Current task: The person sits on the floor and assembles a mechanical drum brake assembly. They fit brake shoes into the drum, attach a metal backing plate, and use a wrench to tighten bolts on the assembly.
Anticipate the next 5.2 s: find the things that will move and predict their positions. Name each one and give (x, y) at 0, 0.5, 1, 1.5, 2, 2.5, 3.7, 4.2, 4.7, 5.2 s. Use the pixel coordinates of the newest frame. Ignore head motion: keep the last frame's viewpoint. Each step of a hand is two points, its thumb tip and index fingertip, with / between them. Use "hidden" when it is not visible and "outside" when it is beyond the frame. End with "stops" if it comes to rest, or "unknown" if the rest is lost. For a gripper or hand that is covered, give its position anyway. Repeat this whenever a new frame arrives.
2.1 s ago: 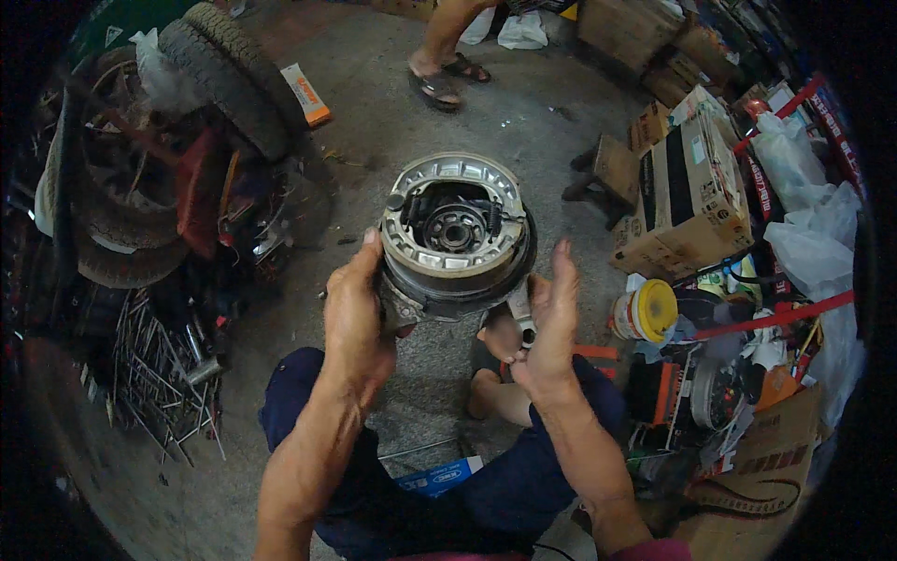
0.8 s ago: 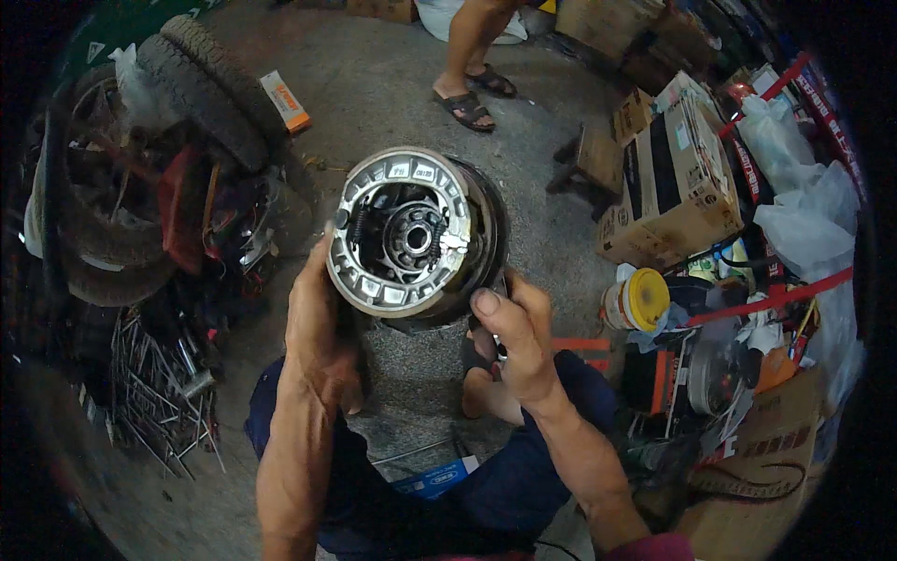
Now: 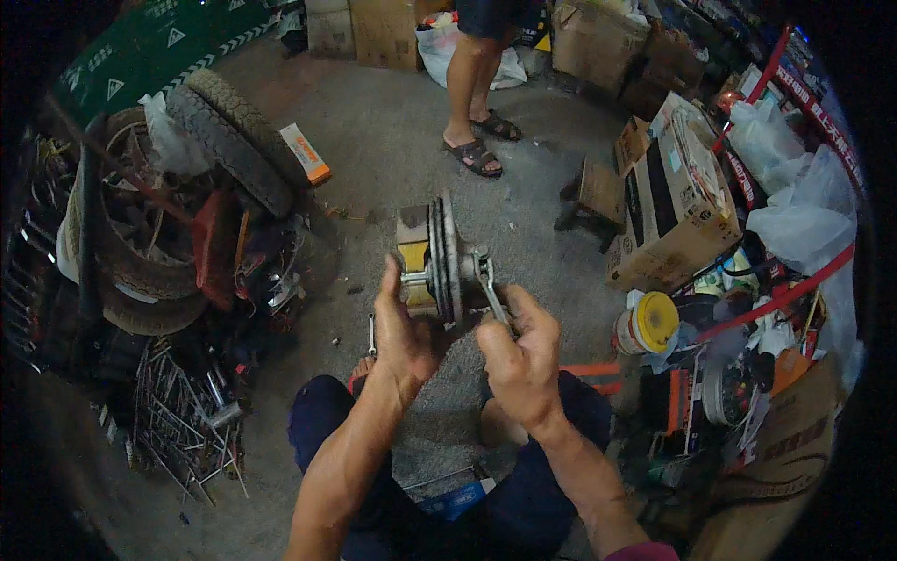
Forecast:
silver drum brake assembly with lever arm: (443, 261) (391, 289) (369, 295) (392, 287) (393, 284) (386, 298) (382, 302) (385, 296) (400, 281) (407, 283)
left hand: (385, 267)/(443, 261) (429, 274)/(493, 256) (425, 272)/(494, 255) (422, 273)/(495, 259) (418, 261)/(477, 242) (418, 276)/(484, 257) (422, 273)/(475, 255) (404, 256)/(455, 240) (407, 265)/(445, 247) (421, 277)/(448, 266)
right hand: (482, 325)/(472, 315) (377, 421)/(396, 357) (356, 436)/(372, 392) (399, 428)/(400, 368) (398, 415)/(422, 371) (359, 408)/(407, 377) (366, 418)/(411, 373) (385, 411)/(420, 366) (417, 358)/(444, 335) (434, 338)/(453, 329)

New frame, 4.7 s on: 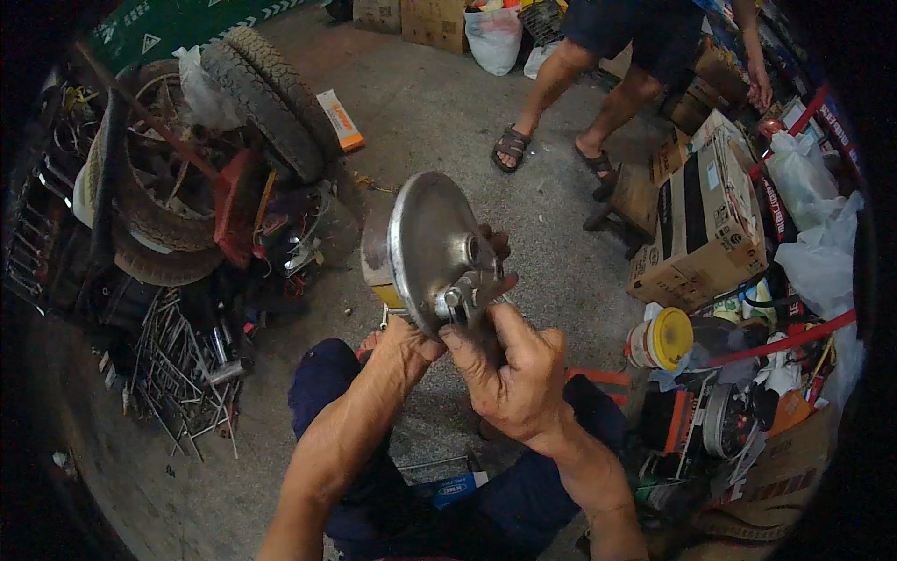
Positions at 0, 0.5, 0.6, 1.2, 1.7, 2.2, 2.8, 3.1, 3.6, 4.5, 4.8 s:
silver drum brake assembly with lever arm: (432, 257) (438, 259) (439, 258) (418, 288) (437, 279) (455, 279) (452, 270) (456, 268) (446, 273) (459, 271) (458, 286)
left hand: (440, 241)/(482, 228) (452, 256)/(482, 248) (448, 253)/(474, 245) (432, 250)/(486, 242) (463, 269)/(527, 265) (481, 273)/(545, 277) (450, 250)/(513, 251) (453, 255)/(507, 261) (460, 261)/(523, 268) (424, 265)/(446, 271) (432, 288)/(462, 294)
right hand: (440, 340)/(471, 319) (460, 321)/(480, 315) (464, 319)/(481, 316) (402, 399)/(436, 371) (391, 418)/(421, 376) (415, 439)/(437, 370) (453, 386)/(461, 348) (469, 370)/(459, 351) (429, 396)/(415, 391) (515, 298)/(490, 337) (504, 298)/(492, 345)

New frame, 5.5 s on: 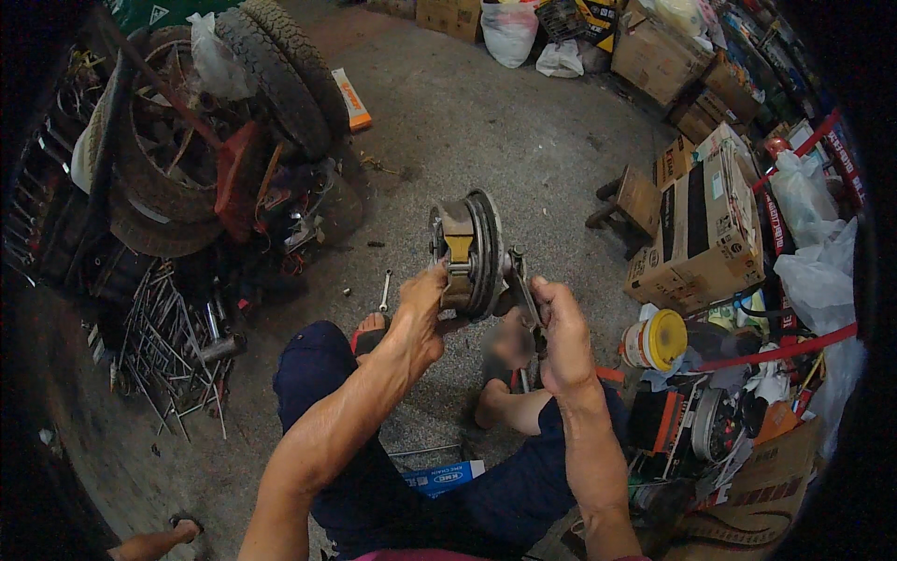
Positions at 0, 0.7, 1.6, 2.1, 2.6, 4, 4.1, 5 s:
silver drum brake assembly with lever arm: (472, 258) (457, 259) (448, 273) (460, 284) (462, 279) (501, 262) (499, 264) (516, 260)
left hand: (446, 260)/(470, 264) (441, 226)/(498, 223) (479, 287)/(505, 266) (476, 320)/(490, 299) (438, 265)/(470, 270) (455, 237)/(472, 268) (455, 242)/(469, 266) (395, 211)/(486, 252)
right hand: (543, 272)/(516, 315) (452, 357)/(483, 331) (512, 307)/(542, 268) (493, 326)/(524, 288) (487, 318)/(510, 286) (557, 264)/(545, 275) (548, 266)/(536, 276) (566, 259)/(541, 263)

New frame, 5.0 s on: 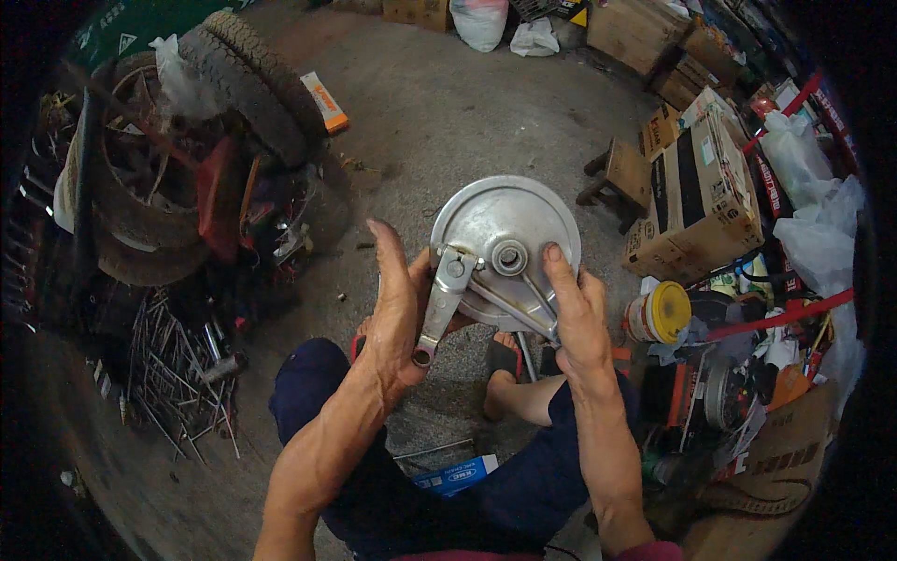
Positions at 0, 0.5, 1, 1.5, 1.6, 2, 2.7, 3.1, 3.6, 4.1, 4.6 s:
silver drum brake assembly with lever arm: (505, 252) (495, 249) (536, 232) (521, 240) (515, 241) (543, 224) (547, 230) (543, 232) (531, 237) stops
left hand: (369, 217)/(472, 246) (360, 232)/(455, 252) (287, 224)/(267, 195) (389, 215)/(492, 256) (389, 226)/(482, 244) (373, 214)/(428, 227) (406, 227)/(422, 236) (459, 289)/(460, 280) (467, 291)/(446, 266) (466, 288)/(449, 270) (471, 286)/(452, 270)
right hand: (557, 247)/(532, 252) (546, 246)/(522, 253) (586, 238)/(555, 245) (575, 247)/(553, 250) (566, 250)/(545, 251) (591, 236)/(570, 245) (595, 240)/(574, 236) (584, 242)/(577, 237) (559, 255)/(574, 242) stops

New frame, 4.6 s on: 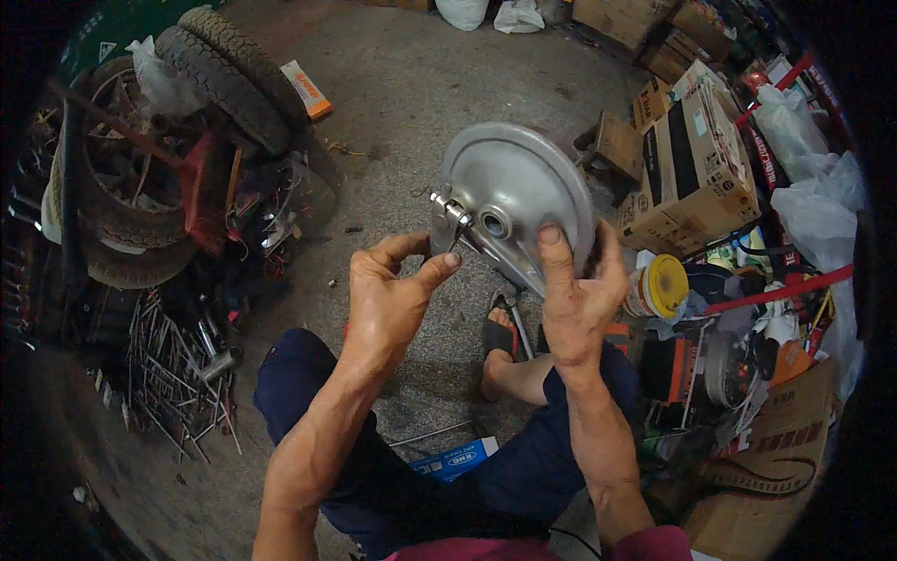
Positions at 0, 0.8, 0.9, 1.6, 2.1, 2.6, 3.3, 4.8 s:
silver drum brake assembly with lever arm: (516, 206) (545, 193) (548, 194) (539, 203) (538, 202) (538, 204) (538, 207) (531, 211)
left hand: (455, 264)/(435, 248) (472, 254)/(444, 236) (474, 255)/(446, 237) (466, 266)/(439, 243) (461, 267)/(432, 246) (470, 271)/(445, 255) (469, 270)/(443, 253) (463, 275)/(438, 265)
right hand: (545, 226)/(566, 208) (590, 213)/(596, 197) (593, 216)/(598, 199) (587, 225)/(588, 207) (585, 225)/(587, 209) (580, 224)/(583, 209) (582, 225)/(582, 211) (575, 229)/(577, 214)

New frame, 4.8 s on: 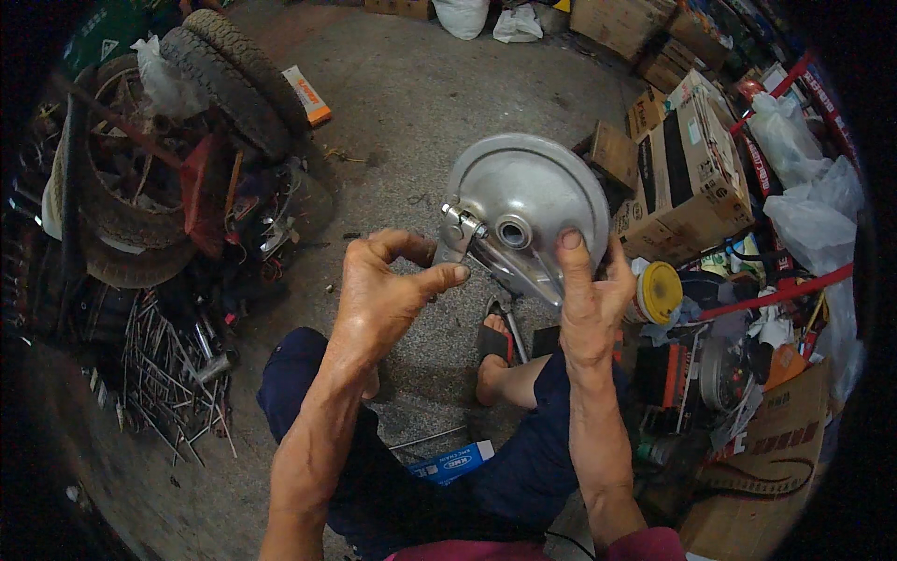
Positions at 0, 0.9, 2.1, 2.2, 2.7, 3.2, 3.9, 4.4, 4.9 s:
silver drum brake assembly with lever arm: (527, 216) (521, 220) (525, 219) (526, 217) (529, 215) (528, 216) (558, 206) (531, 215) (526, 220)
left hand: (461, 277)/(438, 268) (465, 276)/(441, 270) (462, 279)/(436, 267) (456, 276)/(430, 263) (457, 270)/(427, 258) (460, 277)/(434, 263) (367, 198)/(437, 233) (447, 282)/(447, 274) (459, 275)/(445, 252)
right hand: (569, 233)/(572, 219) (563, 235)/(564, 223) (568, 236)/(568, 224) (569, 235)/(569, 223) (574, 234)/(574, 221) (572, 235)/(572, 220) (609, 220)/(586, 217) (583, 229)/(568, 221) (564, 236)/(573, 222)

